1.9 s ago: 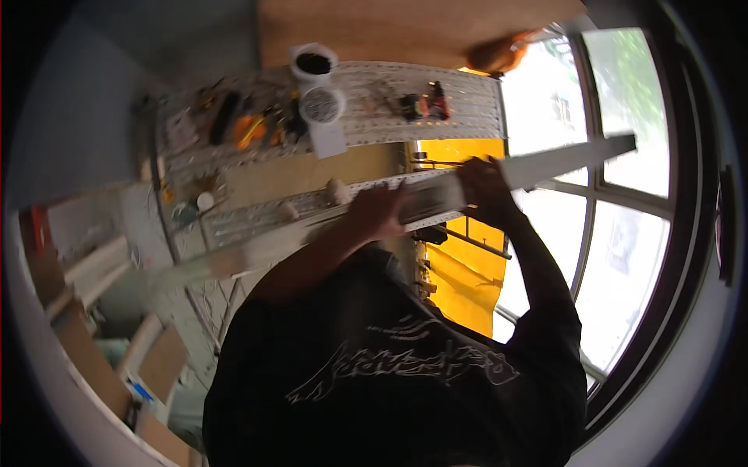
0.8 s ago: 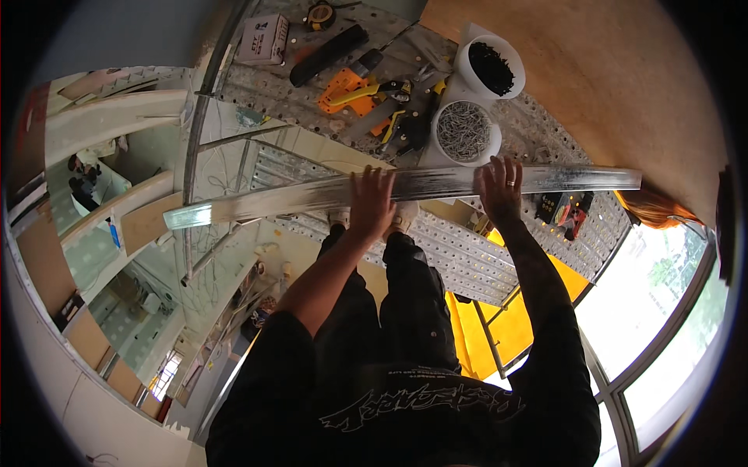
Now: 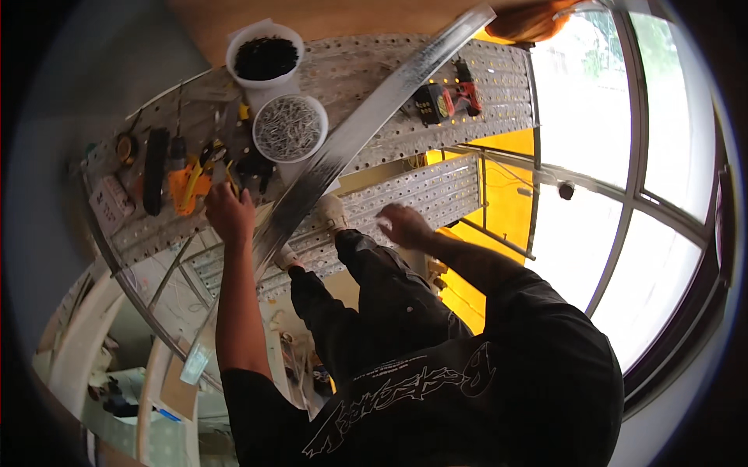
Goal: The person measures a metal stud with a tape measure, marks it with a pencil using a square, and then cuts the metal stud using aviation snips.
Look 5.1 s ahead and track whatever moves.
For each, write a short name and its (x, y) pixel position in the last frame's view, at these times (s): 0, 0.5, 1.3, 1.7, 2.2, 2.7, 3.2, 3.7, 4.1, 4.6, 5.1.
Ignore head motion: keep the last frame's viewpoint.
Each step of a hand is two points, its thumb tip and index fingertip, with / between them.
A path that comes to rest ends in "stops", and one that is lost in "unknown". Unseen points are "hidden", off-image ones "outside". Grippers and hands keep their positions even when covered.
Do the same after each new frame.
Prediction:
long silver metal stud: (318, 176) (318, 176) (318, 176) (318, 176) (318, 176) (306, 191) (296, 210) (281, 224) (284, 206) (291, 199) (309, 198)
yellow-handled aviation snips: (210, 161) (210, 161) (209, 153) (195, 160) (216, 170) (229, 224) (200, 297) (207, 314) (199, 332) (189, 341) (190, 310)
left hand: (245, 187)/(228, 183) (235, 186)/(217, 185) (232, 169)/(210, 170) (205, 168)/(186, 173) (230, 194)/(226, 200) (268, 249)/(259, 251) (244, 297)/(242, 301) (250, 312)/(240, 315) (239, 329)/(232, 331) (230, 339)/(221, 339) (238, 326)/(226, 323)
right hand: (379, 225)/(379, 215) (348, 126)/(354, 121) (355, 149)/(365, 140) (384, 200)/(381, 192) (387, 196)/(384, 188) (336, 167)/(333, 157) (299, 232)/(275, 225) (298, 204)/(274, 202) (324, 177)/(292, 169) (335, 168)/(294, 159) (264, 324)/(255, 301)

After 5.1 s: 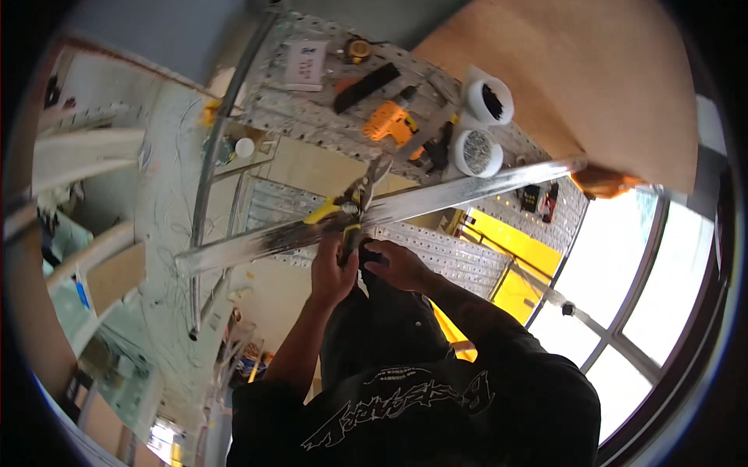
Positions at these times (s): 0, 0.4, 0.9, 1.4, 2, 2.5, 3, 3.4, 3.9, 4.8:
long silver metal stud: (409, 203) (409, 203) (409, 203) (409, 203) (409, 203) (409, 203) (416, 200) (409, 206) (396, 219) (385, 206)
yellow-handled aviation snips: (354, 198) (362, 99) (353, 106) (333, 104) (356, 102) stops
steel L-shaped square: (427, 132) (427, 132) (427, 132) (427, 132) (427, 132) (421, 108) (362, 164) (333, 184) (332, 226) (299, 250)
left hand: (355, 249)/(345, 239) (356, 142)/(345, 133) (353, 140)/(342, 132) (326, 134)/(316, 125) (361, 121)/(357, 106) (408, 120)/(403, 109) (355, 210)/(351, 209) (334, 233)/(325, 224) (335, 248)/(328, 238) (316, 289)/(315, 292)
right hand: (369, 265)/(370, 242) (421, 250)/(423, 238) (412, 308)/(414, 297) (406, 302)/(409, 293) (421, 294)/(418, 290) (426, 272)/(426, 271) (492, 170)/(485, 182) (492, 166)/(487, 180) (499, 169)/(508, 169) (534, 139)/(532, 141)

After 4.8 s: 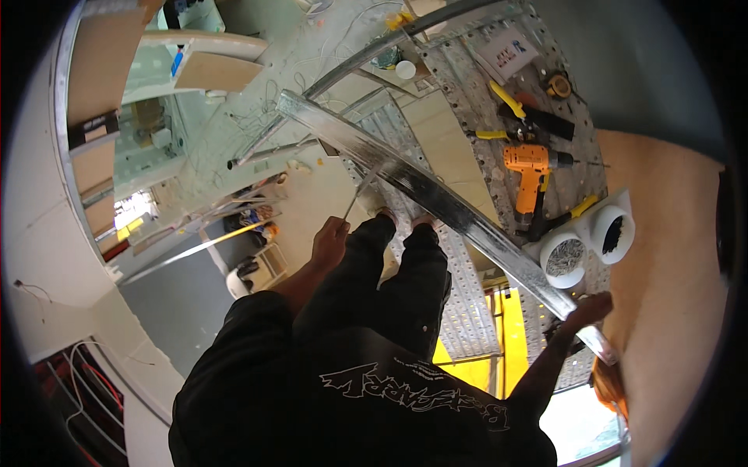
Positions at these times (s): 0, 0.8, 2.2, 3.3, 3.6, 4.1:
long silver metal stud: (458, 216) (352, 189) (362, 151) (349, 143) (341, 142) (338, 146)
steel L-shaped square: (365, 183) (299, 154) (302, 88) (309, 79) stops
yellow pencil: hidden hidden (367, 103) (372, 101) (370, 102) (352, 68)
left hand: (347, 223)/(344, 224) (250, 191)/(241, 187) (304, 104)/(313, 109) (310, 98)/(320, 108) stops
right hand: (604, 291)/(601, 290) (332, 153)/(348, 150) (355, 112)/(366, 110) (359, 113)/(372, 105) (355, 113)/(369, 106) (339, 79)/(353, 70)

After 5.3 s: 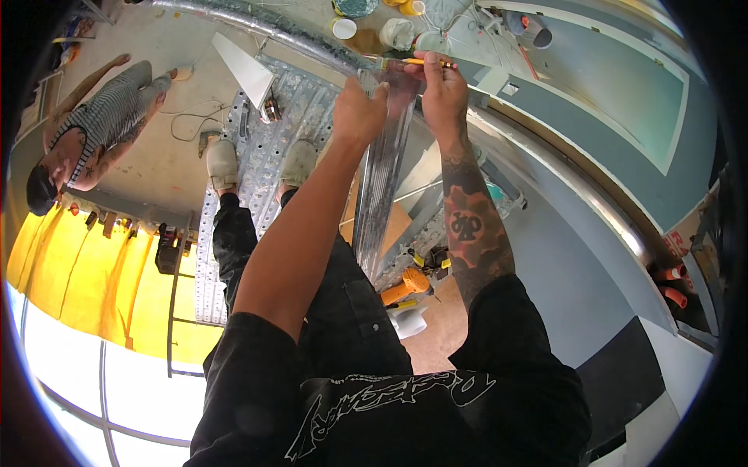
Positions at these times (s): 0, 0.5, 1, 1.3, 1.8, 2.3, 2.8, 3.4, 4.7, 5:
steel L-shaped square: (403, 79) (403, 80) (405, 81) (406, 83) (421, 81) (424, 83) (400, 79) (401, 82) (394, 82) (394, 80)
yellow pencil: (425, 62) (429, 65) (428, 68) (431, 71) (440, 141) (424, 155) (425, 69) (429, 72) (414, 72) (417, 70)
right hand: (433, 51)/(414, 52) (434, 54)/(420, 53) (429, 58)/(418, 58) (434, 62)/(421, 60) (437, 126)/(436, 112) (420, 144)/(425, 131) (421, 63)/(418, 58) (425, 64)/(418, 63) (407, 71)/(403, 65) (406, 70)/(405, 66)

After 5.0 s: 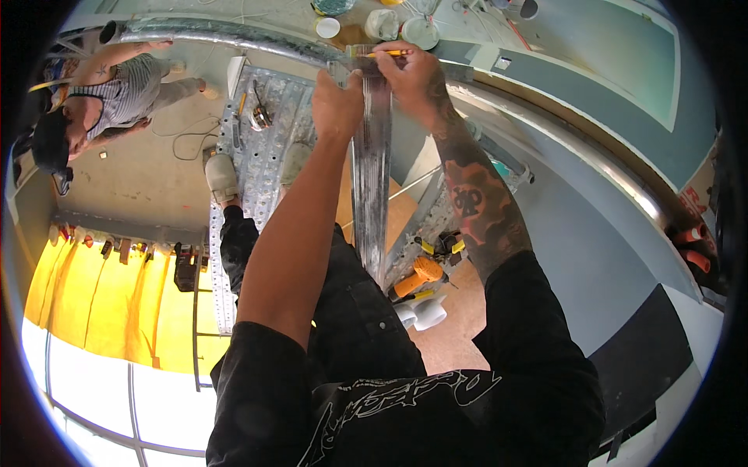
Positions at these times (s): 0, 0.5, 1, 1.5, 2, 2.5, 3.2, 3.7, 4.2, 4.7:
long silver metal stud: (370, 222) (370, 222) (370, 222) (364, 233) (325, 247) (325, 247) (323, 250) (339, 268) (331, 279) (313, 271)
steel L-shaped square: (369, 68) (371, 67) (400, 65) (413, 130) (417, 291) (406, 356) (359, 359) (362, 345) (390, 345) (390, 345)
yellow pencil: (388, 53) (396, 57) (425, 132) (385, 229) (368, 330) (368, 363) hidden hidden hidden hidden
left hand: (360, 72)/(331, 74) (359, 71)/(333, 75) (350, 74)/(332, 79) (380, 156)/(366, 157) (345, 309)/(340, 297) (262, 246)/(280, 209) (338, 216)/(361, 212) (364, 260)/(393, 252) (355, 267)/(384, 257) (346, 255)/(369, 248)
right hand: (375, 55)/(375, 51) (385, 56)/(383, 53) (416, 120)/(414, 109) (373, 218)/(391, 201) (367, 324)/(370, 314) (373, 359)/(373, 356) (313, 351)/(311, 346) (344, 337)/(343, 332) (335, 332)/(342, 328) (330, 343)/(342, 345)

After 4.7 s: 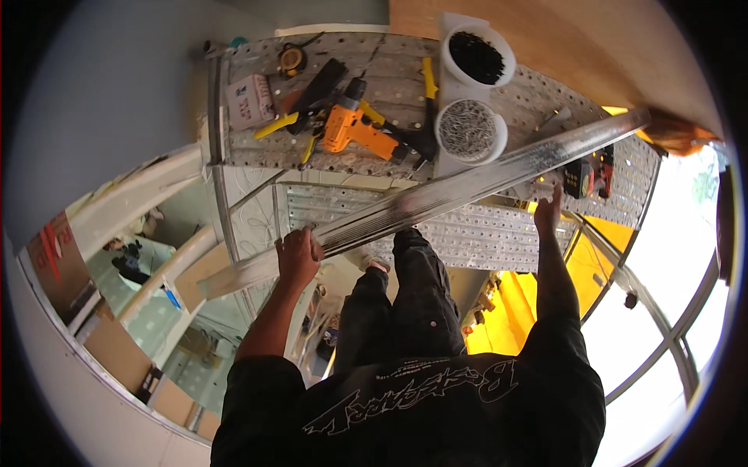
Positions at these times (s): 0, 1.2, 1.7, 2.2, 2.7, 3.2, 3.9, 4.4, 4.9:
long silver metal stud: (435, 196) (403, 184) (417, 183) (414, 192) (398, 200) (414, 195) (388, 242) (422, 286) (460, 264)
yellow-handled aviation snips: (306, 121) (306, 121) (306, 121) (306, 121) (322, 106) (267, 143) (428, 375) (500, 426) (477, 437)
left hand: (313, 248)/(308, 227) (325, 223)/(318, 205) (297, 230)/(286, 217) (292, 258)/(266, 243) (276, 267)/(250, 252) (268, 246)/(264, 236) (250, 346)/(233, 322) (294, 389)/(277, 357) (342, 376)/(328, 351)
right hand: (544, 197)/(558, 178) (384, 138)/(386, 110) (396, 126)/(401, 103) (324, 143)/(331, 127) (307, 139)/(318, 138) (269, 161)/(273, 153) (441, 366)/(448, 354) (502, 416)/(517, 401) (483, 432)/(499, 414)

